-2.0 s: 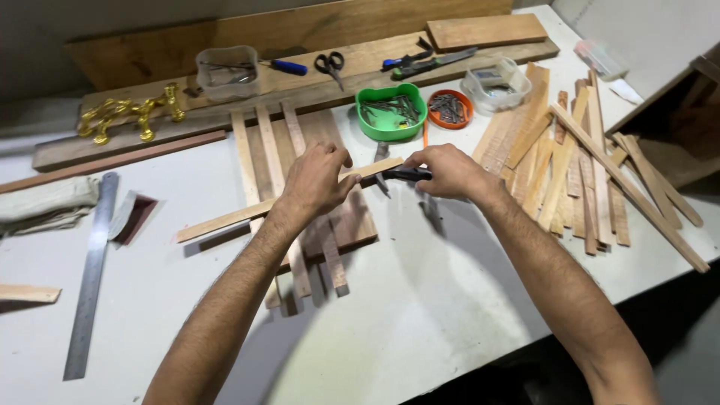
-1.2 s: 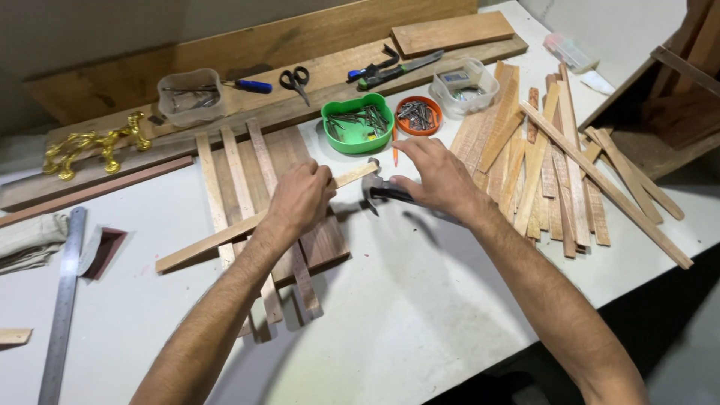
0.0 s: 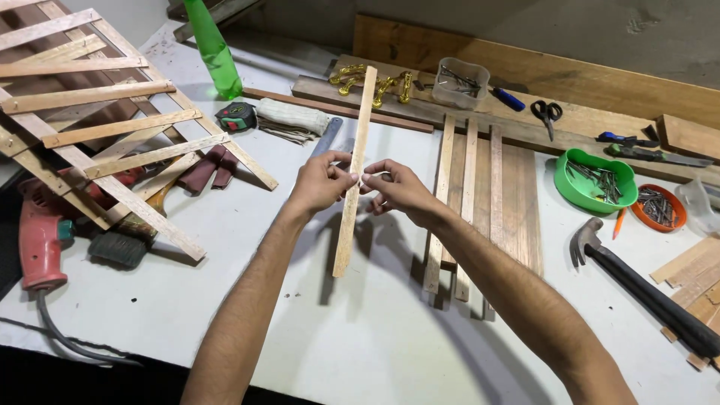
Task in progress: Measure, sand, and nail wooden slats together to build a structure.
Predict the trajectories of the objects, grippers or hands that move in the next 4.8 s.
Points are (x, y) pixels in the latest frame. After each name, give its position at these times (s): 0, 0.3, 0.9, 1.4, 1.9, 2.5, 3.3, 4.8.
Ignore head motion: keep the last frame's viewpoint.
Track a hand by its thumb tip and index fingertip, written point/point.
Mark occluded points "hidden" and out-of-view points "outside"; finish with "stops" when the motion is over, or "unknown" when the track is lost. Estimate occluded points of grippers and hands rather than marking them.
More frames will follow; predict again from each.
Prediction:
long thin wooden slat: (356, 172) (356, 192) (360, 186) stops
piece of sandpaper: (344, 159) (344, 159) (344, 160) (438, 145) (496, 150) (497, 162) (484, 144) (488, 219)
left hand: (356, 178)/(351, 162) (358, 197)/(348, 180) (334, 162)/(328, 153) (422, 131)/(418, 125) (490, 133)/(487, 132) (504, 206)/(516, 109) (499, 145)/(486, 131) (475, 224)/(479, 220)
right hand: (365, 178)/(365, 178) (368, 187)/(373, 182) (382, 188)/(386, 179) (506, 108)/(484, 105) (545, 147)/(527, 141) (535, 145)/(531, 143) (523, 148)/(518, 144) (516, 237)/(497, 215)

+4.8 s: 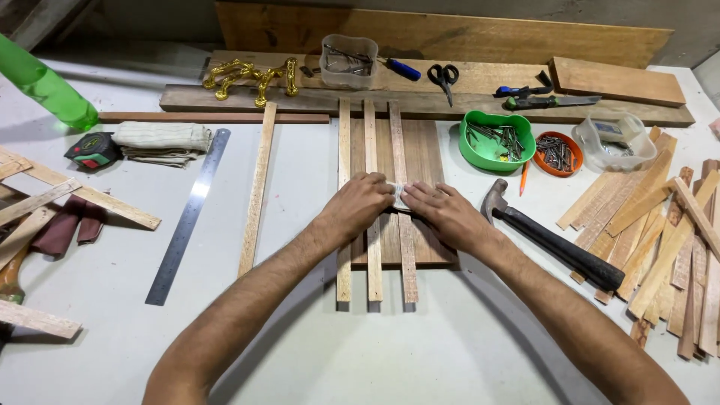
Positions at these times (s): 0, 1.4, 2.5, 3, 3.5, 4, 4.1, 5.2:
piece of sandpaper: (398, 198) (396, 225) (392, 184) (397, 217) (390, 155) (389, 178) (390, 195) (291, 179)
left hand: (383, 208)/(387, 203) (379, 229)/(377, 230) (381, 194)/(383, 192) (381, 221)/(380, 223) (375, 152)/(380, 153) (381, 183)/(380, 182) (391, 201)/(382, 195) (229, 188)/(221, 197)
right hand: (426, 212)/(403, 195) (434, 242)/(401, 216) (427, 200)/(401, 178) (434, 235)/(405, 210) (413, 160)/(396, 142) (417, 198)/(399, 175) (419, 211)/(400, 193) (298, 176)/(300, 198)

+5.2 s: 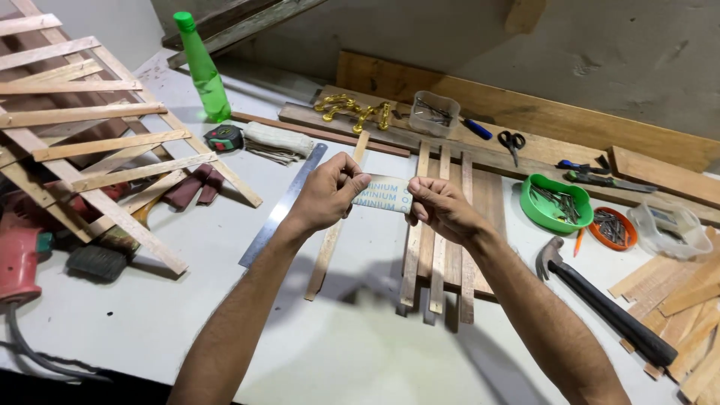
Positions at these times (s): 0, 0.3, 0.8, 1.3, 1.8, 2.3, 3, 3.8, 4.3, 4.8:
long thin wooden slat: (336, 217) (336, 217) (336, 217) (336, 215) (363, 207) (465, 191) (506, 231) (491, 256) (495, 262) (491, 253)
piece of sandpaper: (384, 194) (337, 194) (306, 195) (312, 199) stops
left hand: (368, 177)/(358, 183) (315, 189)/(306, 198) (288, 192)/(278, 196) (336, 192)/(321, 182) (375, 183)/(369, 180) (492, 176)/(488, 171) (503, 195)/(496, 185) (495, 230)/(493, 210) (497, 236)/(493, 215) (502, 236)/(497, 208)
right hand: (416, 182)/(413, 199) (354, 163)/(352, 177) (326, 172)/(322, 170) (356, 176)/(356, 177) (437, 185)/(434, 184) (513, 161)/(496, 158) (531, 190)/(523, 189) (503, 218)/(505, 217) (506, 223)/(506, 218) (508, 216)/(504, 213)

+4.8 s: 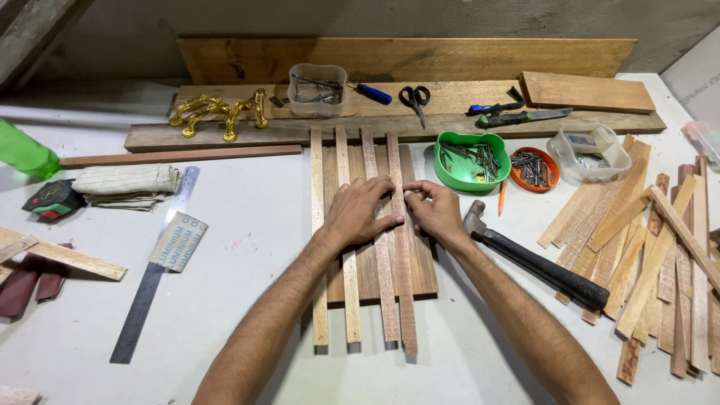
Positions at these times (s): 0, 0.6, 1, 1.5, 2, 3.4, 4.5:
left hand: (403, 221)/(391, 188) (405, 223)/(389, 186) (404, 224)/(390, 185) (404, 226)/(389, 186) (402, 226)/(391, 186) (479, 183)/(485, 169) (512, 172)/(520, 153)
right hand: (406, 194)/(403, 190) (402, 194)/(402, 185) (402, 194)/(402, 187) (402, 194)/(403, 188) (402, 195)/(403, 186) (522, 193)/(519, 188) (541, 179)/(531, 166)

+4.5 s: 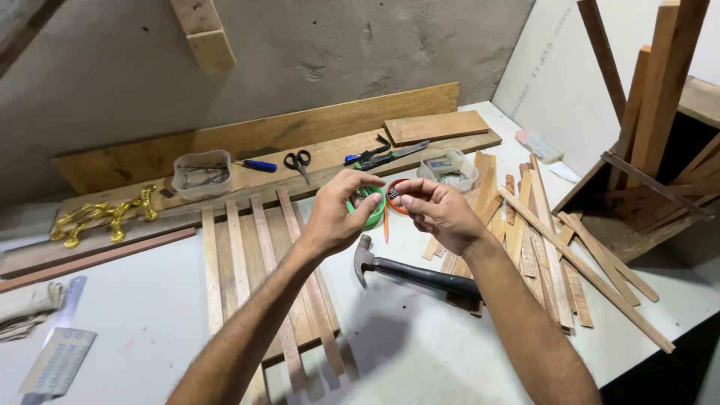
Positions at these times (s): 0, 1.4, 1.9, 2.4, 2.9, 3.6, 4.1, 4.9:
claw hammer with black handle: (416, 275) (416, 275) (416, 275) (429, 276) (381, 255) (358, 261) (357, 278) (350, 281)
small metal nail: (394, 197) (149, 303) (310, 246) (371, 239) (314, 238) (301, 280) (303, 297) (300, 305)
left hand: (378, 198)/(380, 183) (139, 301)/(150, 299) (305, 243)/(308, 243) (370, 241)/(370, 241) (312, 241)/(312, 240) (299, 278)/(298, 277) (302, 302)/(300, 297) (299, 310)/(297, 304)
right hand: (406, 198)/(399, 191) (178, 284)/(176, 275) (367, 224)/(369, 217) (408, 281)/(410, 263) (360, 243)/(365, 243) (339, 236)/(344, 248) (335, 264)/(344, 269) (330, 280)/(338, 276)

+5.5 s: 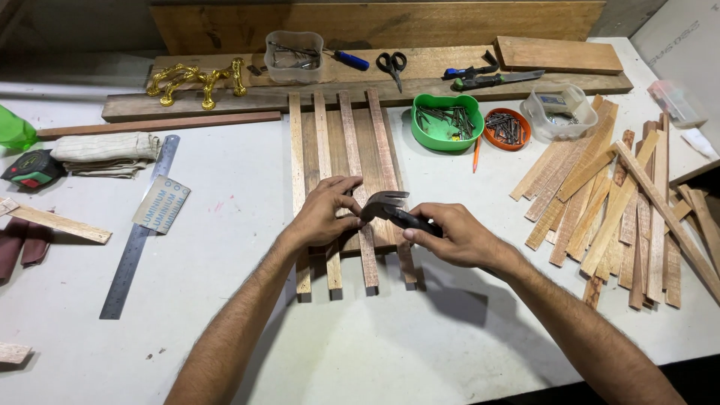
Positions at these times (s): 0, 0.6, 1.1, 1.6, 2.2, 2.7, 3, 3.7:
claw hammer with black handle: (441, 232) (446, 232) (488, 219) (486, 226) (486, 226) (486, 226) (483, 216) (432, 207)
left hand: (362, 227)/(360, 222) (363, 229)/(361, 223) (348, 198)/(346, 192) (302, 178)/(292, 186) (305, 173)/(298, 183) (323, 178)/(298, 157) (360, 185)/(357, 148) (363, 183)/(356, 146)
right hand: (407, 235)/(410, 230) (416, 228)/(418, 226) (455, 211)/(466, 195) (401, 204)/(411, 186) (399, 196)/(406, 176) (427, 207)/(430, 182) (456, 220)/(467, 202) (416, 214)/(410, 207)

